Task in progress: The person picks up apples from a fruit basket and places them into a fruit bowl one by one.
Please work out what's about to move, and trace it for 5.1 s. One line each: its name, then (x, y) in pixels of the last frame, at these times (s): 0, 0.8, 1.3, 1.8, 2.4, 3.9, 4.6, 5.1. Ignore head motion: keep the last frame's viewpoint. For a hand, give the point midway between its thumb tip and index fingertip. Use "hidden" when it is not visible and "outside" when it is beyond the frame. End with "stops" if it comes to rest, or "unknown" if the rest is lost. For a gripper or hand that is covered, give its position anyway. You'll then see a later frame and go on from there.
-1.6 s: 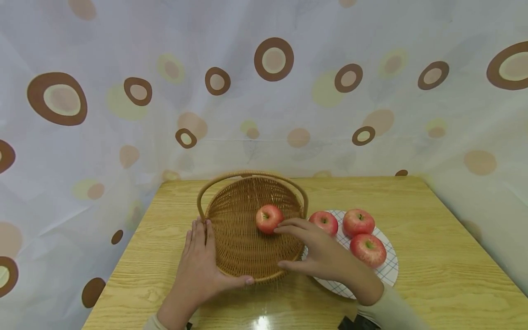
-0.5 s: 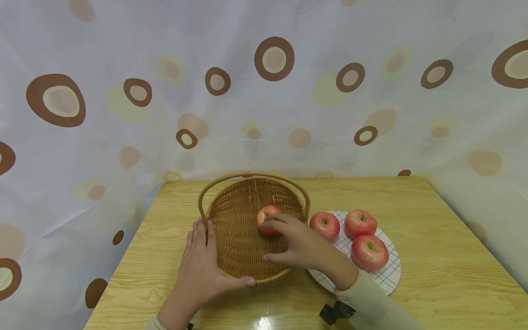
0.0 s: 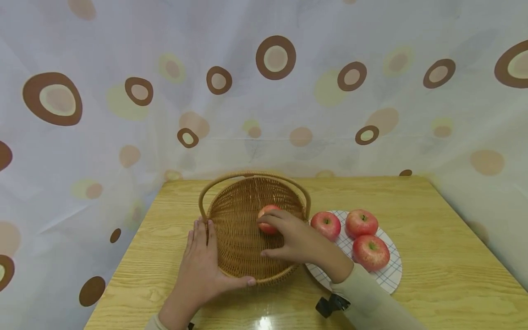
red apple: (271, 219) (271, 219) (269, 220) (270, 220) (271, 219) (262, 247) (258, 255) (257, 253)
right hand: (265, 235) (265, 226) (265, 222) (268, 219) (270, 217) (265, 246) (262, 253) (259, 250)

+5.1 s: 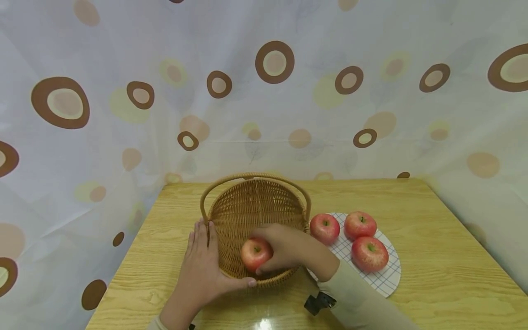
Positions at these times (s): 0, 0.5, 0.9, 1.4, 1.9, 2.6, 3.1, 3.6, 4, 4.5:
red apple: (257, 255) (263, 247) (274, 243) (284, 244) (303, 243) (323, 252) (330, 255) (331, 257) stops
right hand: (259, 252) (264, 244) (274, 242) (285, 241) (307, 240) (326, 247) (331, 251) (332, 254) stops

